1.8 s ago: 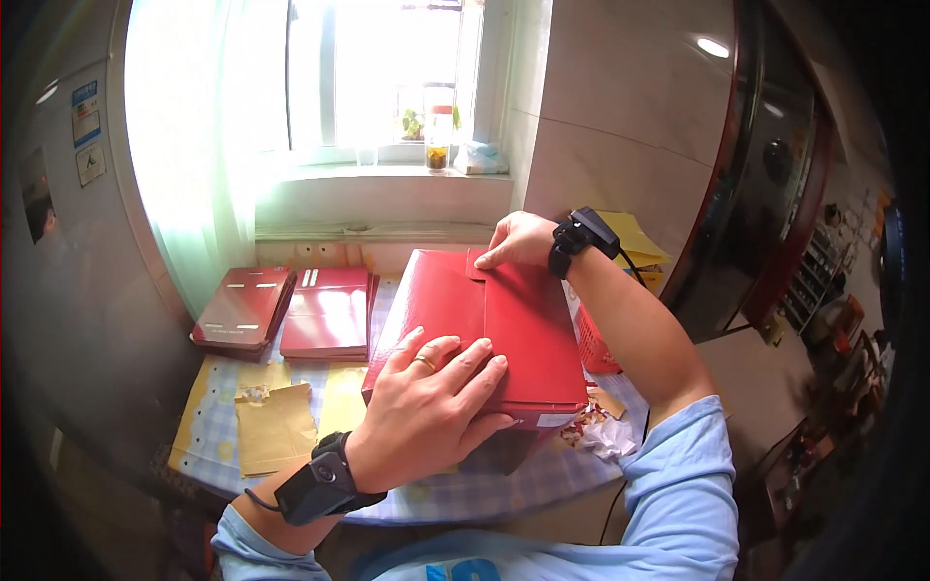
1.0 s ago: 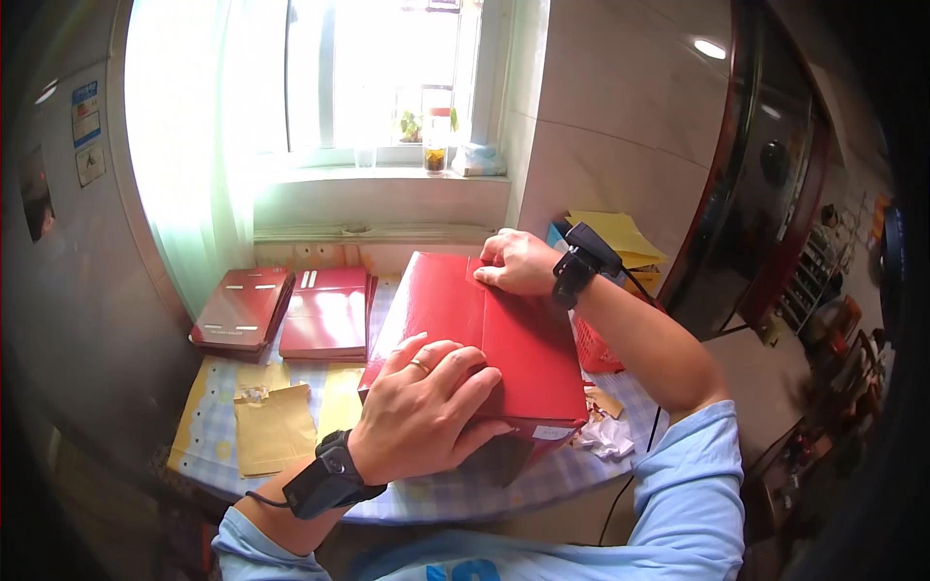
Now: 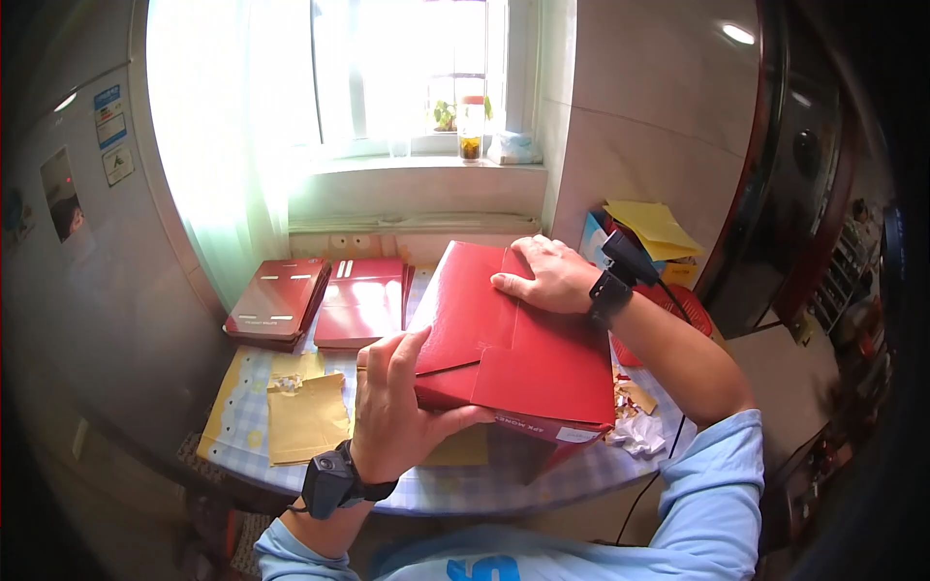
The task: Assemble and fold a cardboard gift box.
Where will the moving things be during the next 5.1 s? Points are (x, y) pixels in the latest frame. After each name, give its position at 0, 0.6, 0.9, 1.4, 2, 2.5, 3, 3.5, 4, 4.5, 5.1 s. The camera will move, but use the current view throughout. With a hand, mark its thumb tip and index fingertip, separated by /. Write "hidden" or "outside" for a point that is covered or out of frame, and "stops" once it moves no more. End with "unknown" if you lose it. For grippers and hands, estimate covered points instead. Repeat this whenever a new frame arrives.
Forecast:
red cardboard gift box: (511, 352) (507, 352) (505, 352) (509, 348) (520, 352) (504, 349) (500, 348) (500, 345) (491, 349) stops
left hand: (487, 415)/(419, 328) (436, 400)/(415, 353) (422, 396)/(416, 359) (405, 376)/(407, 348) (567, 449)/(582, 438) (578, 432)/(581, 423) (572, 430)/(572, 406) (567, 427)/(569, 409) (606, 433)/(593, 381) (586, 472)/(574, 415) (507, 440)/(459, 375)

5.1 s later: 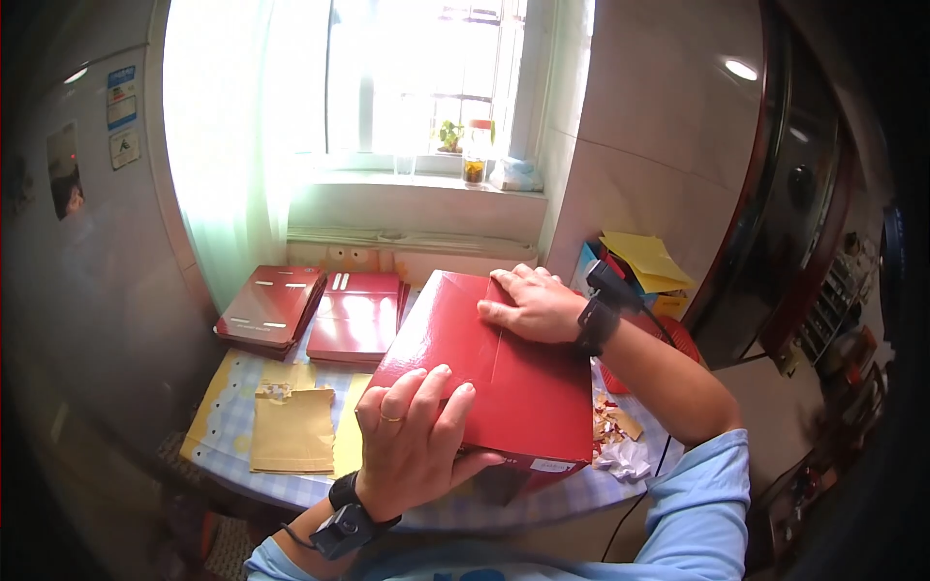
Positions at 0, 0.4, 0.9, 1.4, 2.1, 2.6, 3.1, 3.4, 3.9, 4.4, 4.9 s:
red cardboard gift box: (487, 378) (489, 377) (487, 382) (486, 384) (493, 385) (492, 392) (492, 390) (493, 390) (491, 390) (458, 396) (426, 410)
left hand: (503, 458)/(459, 394) (499, 457)/(456, 404) (497, 459)/(461, 413) (491, 459)/(455, 412) (425, 405)/(435, 384) (423, 405)/(461, 386) (427, 407)/(464, 390) (427, 411)/(461, 393) (425, 410)/(460, 394) (408, 485)/(317, 399) (439, 542)/(246, 411)

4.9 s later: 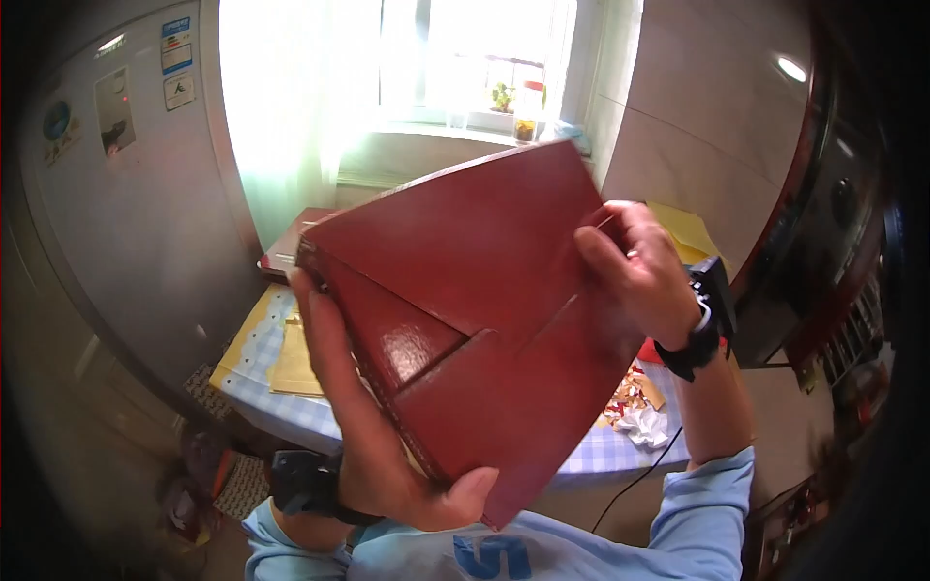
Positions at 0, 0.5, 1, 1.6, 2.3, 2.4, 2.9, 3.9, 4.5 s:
red cardboard gift box: (472, 320) (467, 356) (461, 355) (457, 351) (436, 354) (436, 352) (423, 374) stops
left hand: (469, 456)/(299, 301) (420, 470)/(390, 411) (416, 454)/(363, 432) (401, 446)/(378, 434) (403, 438)/(384, 429) (402, 436)/(384, 428) (406, 422)/(389, 410) (416, 416)/(400, 396) (426, 418)/(410, 399)
right hand: (578, 243)/(596, 226) (529, 423)/(579, 391) (545, 428)/(591, 376) (552, 424)/(572, 356) (433, 446)/(427, 437) (427, 445)/(422, 436) (400, 427)/(387, 422) (418, 412)/(412, 408) (422, 418)/(418, 415)

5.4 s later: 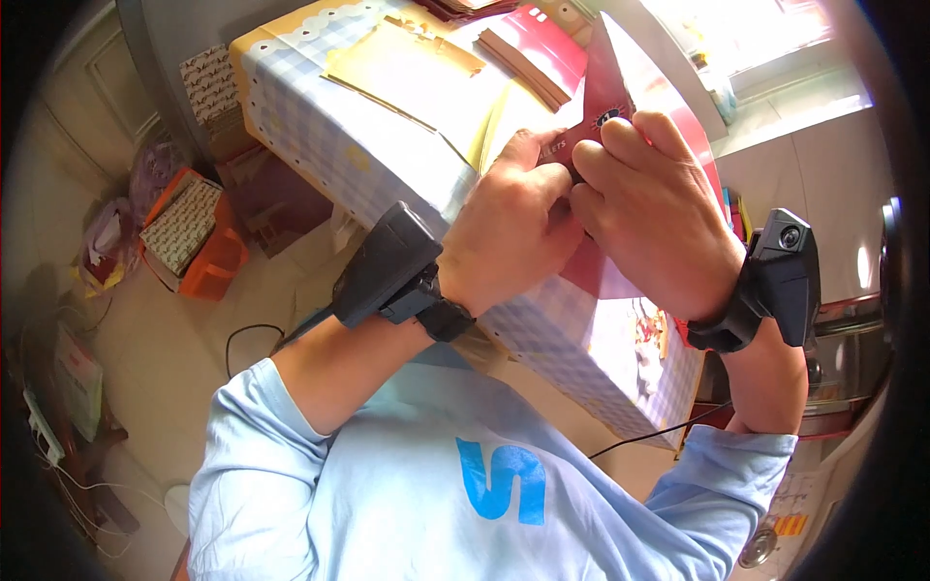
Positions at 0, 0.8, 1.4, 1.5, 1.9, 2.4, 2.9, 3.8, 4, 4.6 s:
red cardboard gift box: (625, 153) (631, 152) (635, 165) (634, 161) (649, 163) (650, 167) (640, 158) (646, 152) (652, 159) (669, 166)
left hand: (571, 208)/(581, 168) (571, 208)/(564, 193) (556, 210)/(561, 127) (555, 207)/(560, 122) (539, 194)/(542, 113) (505, 186)/(523, 129) (489, 182)/(489, 139) (541, 194)/(495, 107) (542, 186)/(485, 104) (580, 105)/(549, 43)
right hand: (591, 216)/(591, 206) (592, 220)/(594, 211) (656, 226)/(704, 131) (644, 237)/(689, 155) (628, 240)/(671, 162) (655, 275)/(728, 228) (665, 271)/(716, 253) (728, 272)/(707, 222) (734, 272)/(709, 218) (712, 298)/(688, 243)

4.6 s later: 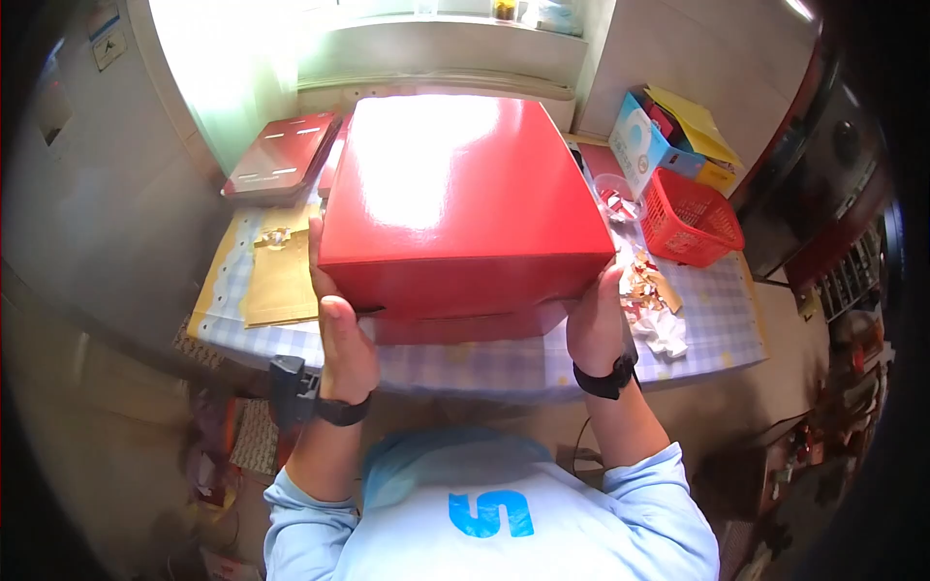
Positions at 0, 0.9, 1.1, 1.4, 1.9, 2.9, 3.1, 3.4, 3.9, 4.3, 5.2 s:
red cardboard gift box: (461, 218) (473, 214) (476, 191) (572, 207) (547, 240) (579, 254) (581, 256) (580, 255) (568, 253) (564, 252) (564, 246)
left hand: (310, 305)/(307, 225) (337, 320)/(366, 289) (341, 347)/(378, 292) (342, 338)/(337, 266) (394, 346)/(380, 289) (425, 368)/(427, 333) (424, 367)/(429, 339) (430, 361)/(428, 333) (425, 360)/(430, 329) (425, 353)/(428, 337) (463, 376)/(391, 310)
right hand: (628, 267)/(586, 219) (630, 167)/(575, 183) (637, 204)/(601, 193) (682, 230)/(657, 203) (643, 275)/(640, 247) (462, 386)/(468, 371) (462, 378)/(469, 373) (460, 364)/(467, 360) (455, 363)/(457, 357) (457, 357)/(456, 353) (711, 298)/(692, 293)

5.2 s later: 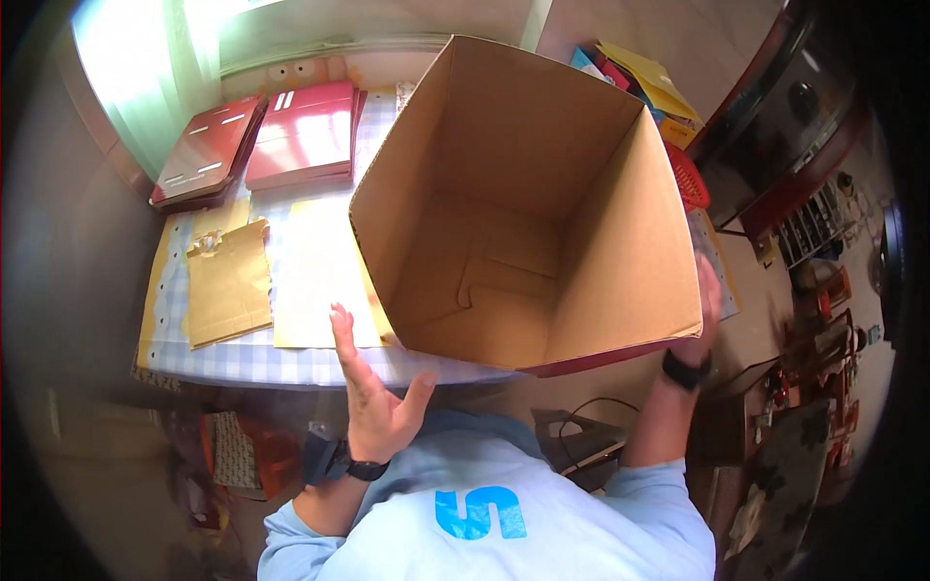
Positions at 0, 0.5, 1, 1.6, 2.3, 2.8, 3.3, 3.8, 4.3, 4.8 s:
red cardboard gift box: (523, 218) (524, 221) (520, 221) (505, 217) (494, 205) (490, 201) (490, 208) (506, 206) (506, 201) (597, 220)
left hand: (427, 374)/(337, 310) (362, 325)/(386, 312) (352, 307)/(374, 282) (490, 395)/(495, 365) (507, 363)/(518, 361) (505, 363)/(510, 362) (500, 361)/(509, 358) (446, 384)/(470, 356) (414, 310)/(385, 289) (446, 362)/(415, 301)
right hand: (687, 263)/(666, 258) (598, 248)/(591, 230) (590, 239)/(587, 220) (538, 383)/(551, 363) (522, 372)/(536, 359) (524, 371)/(534, 360) (524, 372)/(535, 352) (581, 343)/(581, 322) (580, 194)/(562, 190) (599, 208)/(577, 202)

